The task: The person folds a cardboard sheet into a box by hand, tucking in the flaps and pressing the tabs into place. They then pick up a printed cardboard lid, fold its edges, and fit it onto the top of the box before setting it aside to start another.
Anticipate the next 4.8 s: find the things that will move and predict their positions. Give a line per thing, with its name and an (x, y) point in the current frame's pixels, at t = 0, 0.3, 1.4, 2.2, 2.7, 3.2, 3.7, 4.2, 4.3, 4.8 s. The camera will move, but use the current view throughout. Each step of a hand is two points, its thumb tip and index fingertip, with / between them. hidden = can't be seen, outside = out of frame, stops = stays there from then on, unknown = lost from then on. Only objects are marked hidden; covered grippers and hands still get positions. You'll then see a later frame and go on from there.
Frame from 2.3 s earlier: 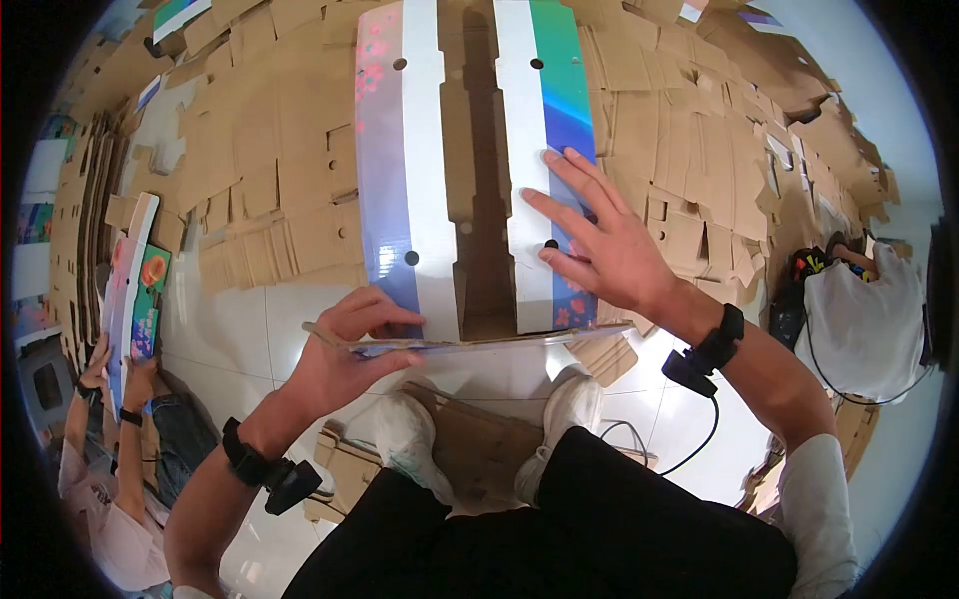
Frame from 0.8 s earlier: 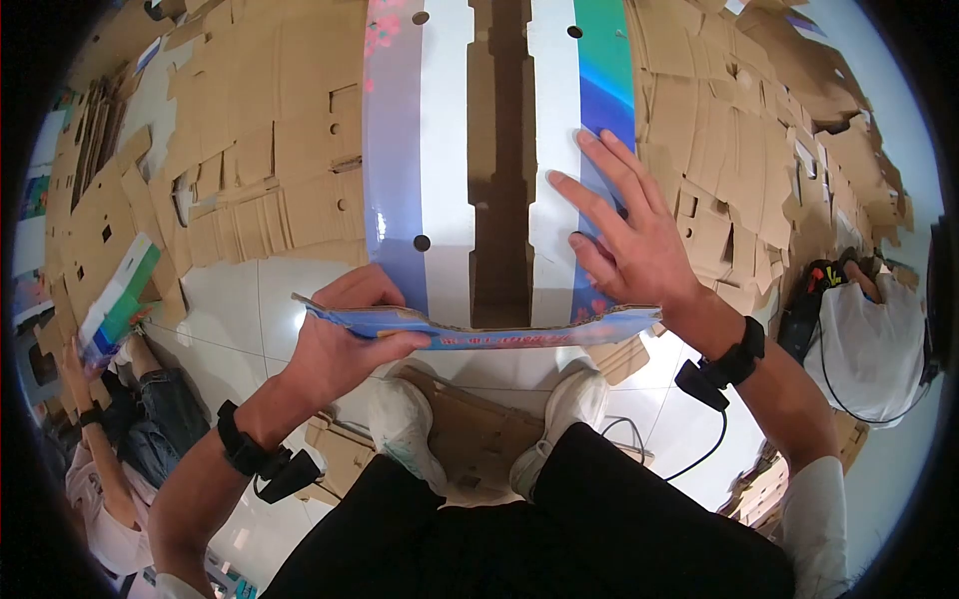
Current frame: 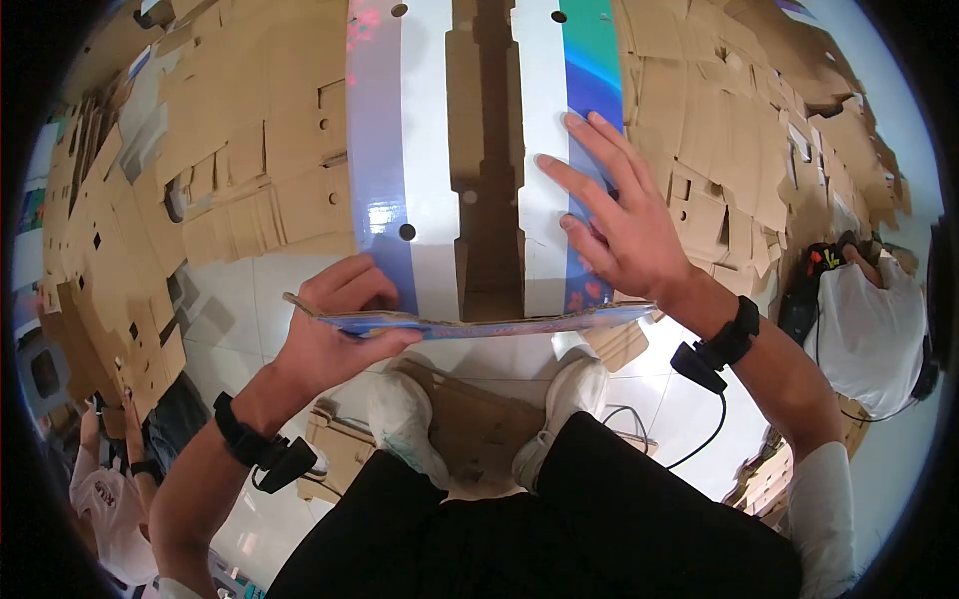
printed cardboard fruit box: (484, 157) (487, 160) (487, 167) (495, 165) (472, 145) (461, 132) (514, 165) (500, 173) stops
left hand: (414, 338)/(382, 309) (414, 339)/(379, 309) (414, 341)/(382, 308) (415, 351)/(388, 310) (375, 271)/(336, 221) (354, 245)/(346, 207) (380, 275)/(374, 235) (386, 289)/(394, 255) (385, 284)/(390, 260) (402, 300)/(367, 235)
right hand: (575, 216)/(547, 164) (573, 216)/(546, 162) (575, 213)/(546, 163) (579, 214)/(546, 164) (598, 290)/(608, 218) (603, 287)/(609, 244) (585, 343)/(586, 304) (588, 346)/(592, 306) stops

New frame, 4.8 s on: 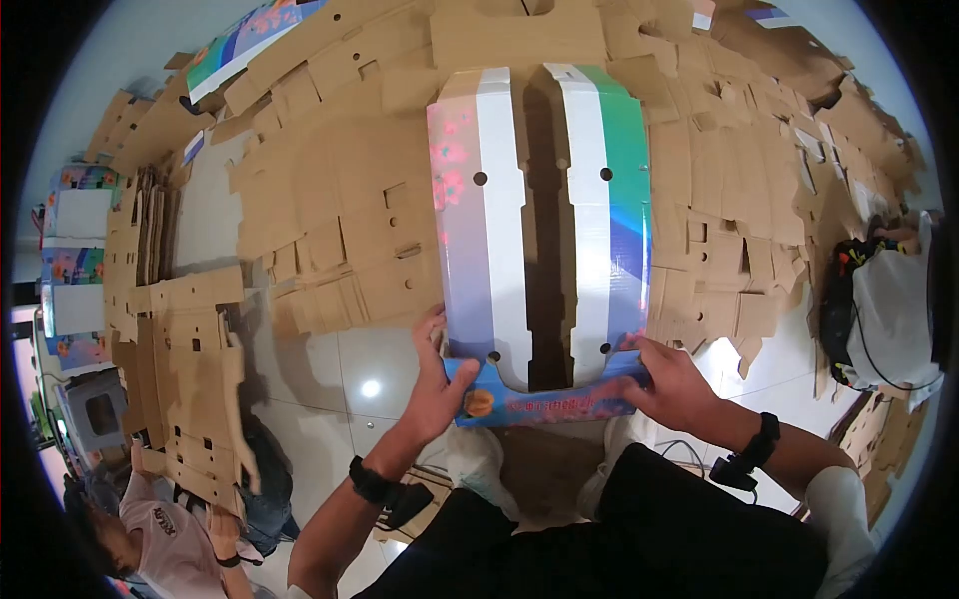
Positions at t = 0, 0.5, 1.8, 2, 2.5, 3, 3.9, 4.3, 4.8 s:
printed cardboard fruit box: (545, 247) (538, 245) (537, 242) (534, 239) (535, 276) (572, 276) (763, 254) stops
left hand: (475, 361)/(442, 312) (483, 359)/(468, 318) (488, 344)/(435, 285) (493, 320)/(432, 271) (465, 349)/(471, 334) (504, 397)/(517, 384) (487, 321)/(489, 278) (419, 246)/(420, 239) (358, 246)/(378, 240)
right hand: (623, 388)/(628, 349) (618, 391)/(626, 353) (618, 388)/(625, 350) (616, 388)/(623, 347) (661, 363)/(664, 320) (682, 303)/(684, 266) (840, 283)/(834, 278) (735, 190)/(733, 180) (566, 181)/(586, 181)

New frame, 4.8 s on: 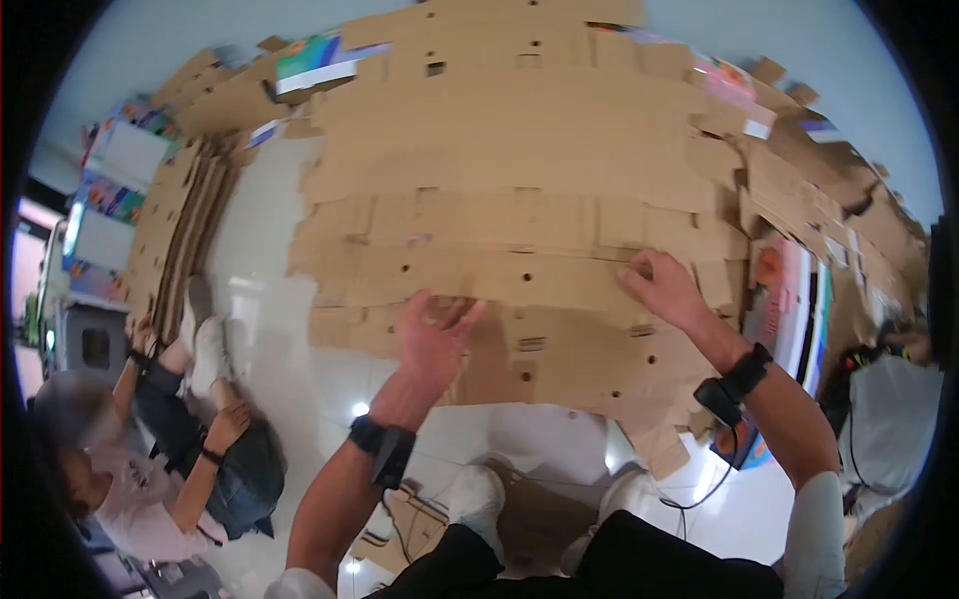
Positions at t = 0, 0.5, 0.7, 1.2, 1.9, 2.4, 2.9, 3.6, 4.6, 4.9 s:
cardboard sheet with blue printed sides: (517, 165) (489, 185) (515, 227) (539, 279) (547, 280) (547, 280) (548, 280) (544, 289) stops
left hand: (429, 286)/(446, 285) (467, 303)/(474, 308) (435, 338)/(447, 330) (365, 314)/(358, 278) (435, 431)/(433, 399) (466, 441)/(460, 392) (471, 439)/(476, 406) (464, 440)/(461, 428) (461, 436)/(467, 417) (472, 434)/(477, 409)
right hand: (620, 269)/(636, 270) (612, 305)/(621, 301) (564, 439)/(581, 424) (594, 434)/(594, 424) (613, 466)/(620, 472) (621, 470)/(624, 448) (659, 435)/(649, 418) (677, 402)/(674, 346) (685, 384)/(670, 347) (695, 372)/(677, 345)

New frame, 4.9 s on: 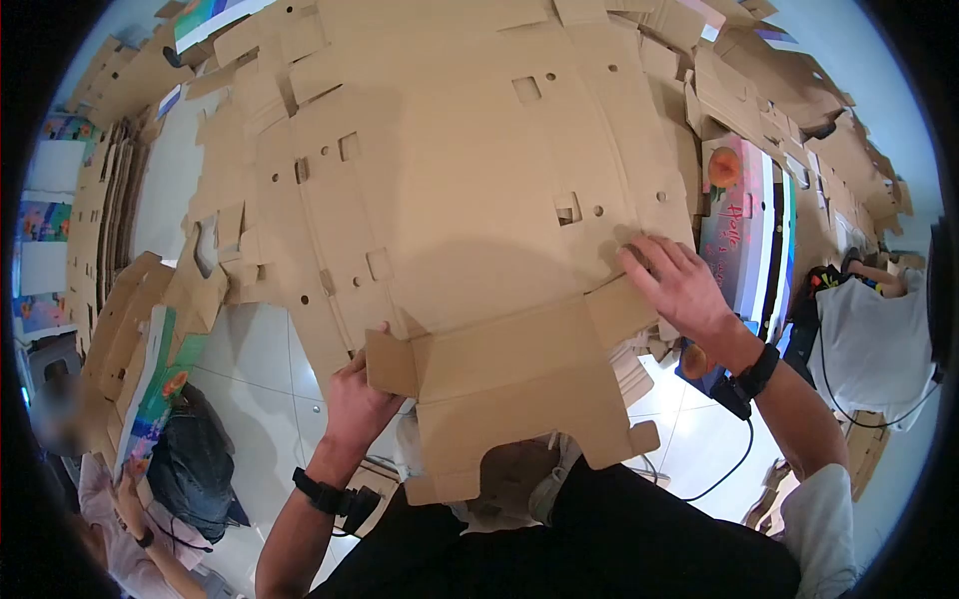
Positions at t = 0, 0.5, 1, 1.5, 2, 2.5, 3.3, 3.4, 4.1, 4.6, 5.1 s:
cardboard sheet with blue printed sides: (457, 195) (455, 195) (455, 195) (454, 199) (455, 201) (456, 201) (437, 236) (441, 243) stops
left hand: (401, 380)/(400, 351) (394, 380)/(391, 368) (397, 382)/(397, 356) (404, 383)/(398, 351) (400, 380)/(405, 353) (394, 388)/(404, 335) (341, 395)/(350, 364) (343, 397)/(353, 372) (370, 411)/(370, 372) stops
right hand: (654, 284)/(628, 251) (654, 274)/(640, 234) (638, 282)/(620, 235) (637, 285)/(611, 244) (634, 295)/(608, 260) (588, 295)/(593, 284) (561, 373)/(575, 395) (576, 356)/(589, 373) (653, 333)/(669, 290) (610, 395)/(573, 374) (601, 428)/(600, 379)

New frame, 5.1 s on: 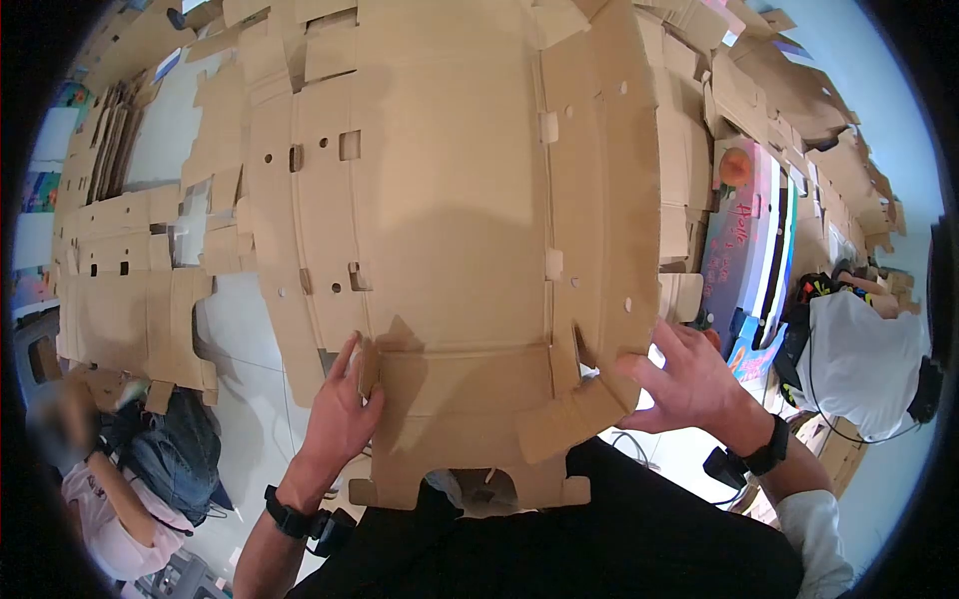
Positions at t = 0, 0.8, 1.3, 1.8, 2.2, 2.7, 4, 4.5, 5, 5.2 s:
cardboard sheet with blue printed sides: (456, 217) (455, 208) (450, 219) (446, 223) (442, 224) (475, 221) (476, 223) (508, 195) (496, 207) (491, 206)
left hand: (375, 391)/(368, 345) (416, 402)/(397, 332) (330, 362)/(302, 321) (273, 371)/(284, 345) (322, 379)/(303, 307) (456, 378)/(494, 342) (474, 380)/(527, 340) (467, 392)/(522, 347) stops
right hand: (615, 413)/(620, 363) (601, 385)/(593, 357) (557, 359)/(535, 291) (558, 359)/(543, 282) (559, 359)/(544, 282) (570, 357)/(548, 293) (587, 345)/(556, 300) (660, 326)/(683, 278) (644, 296)/(661, 270) (650, 301)/(667, 276)

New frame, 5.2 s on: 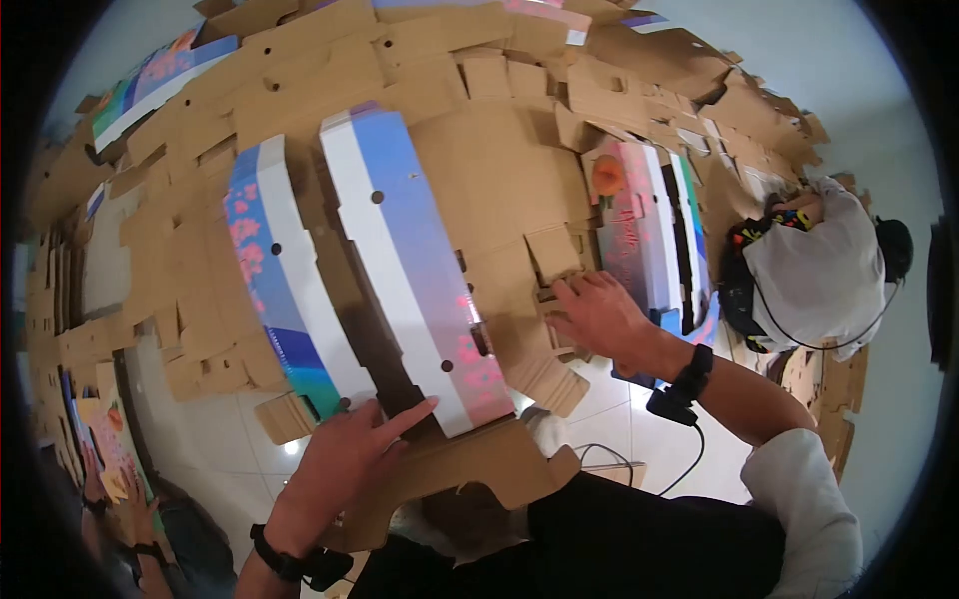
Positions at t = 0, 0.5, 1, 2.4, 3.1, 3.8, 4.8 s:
cardboard sheet with blue printed sides: (367, 292) (365, 298) (366, 295) (365, 295) (354, 308) (349, 319) (345, 319)
left hand: (396, 449)/(428, 403) (398, 446)/(429, 400) (408, 443)/(425, 401) (401, 419)/(405, 393) (407, 423)/(407, 401) (406, 424)/(405, 417) (404, 425)/(402, 411)
right hand: (553, 322)/(563, 293) (548, 378)/(527, 339) (532, 422)/(516, 383) (528, 424)/(520, 390) (531, 420)/(520, 389) (522, 423)/(513, 389) (517, 431)/(488, 372)

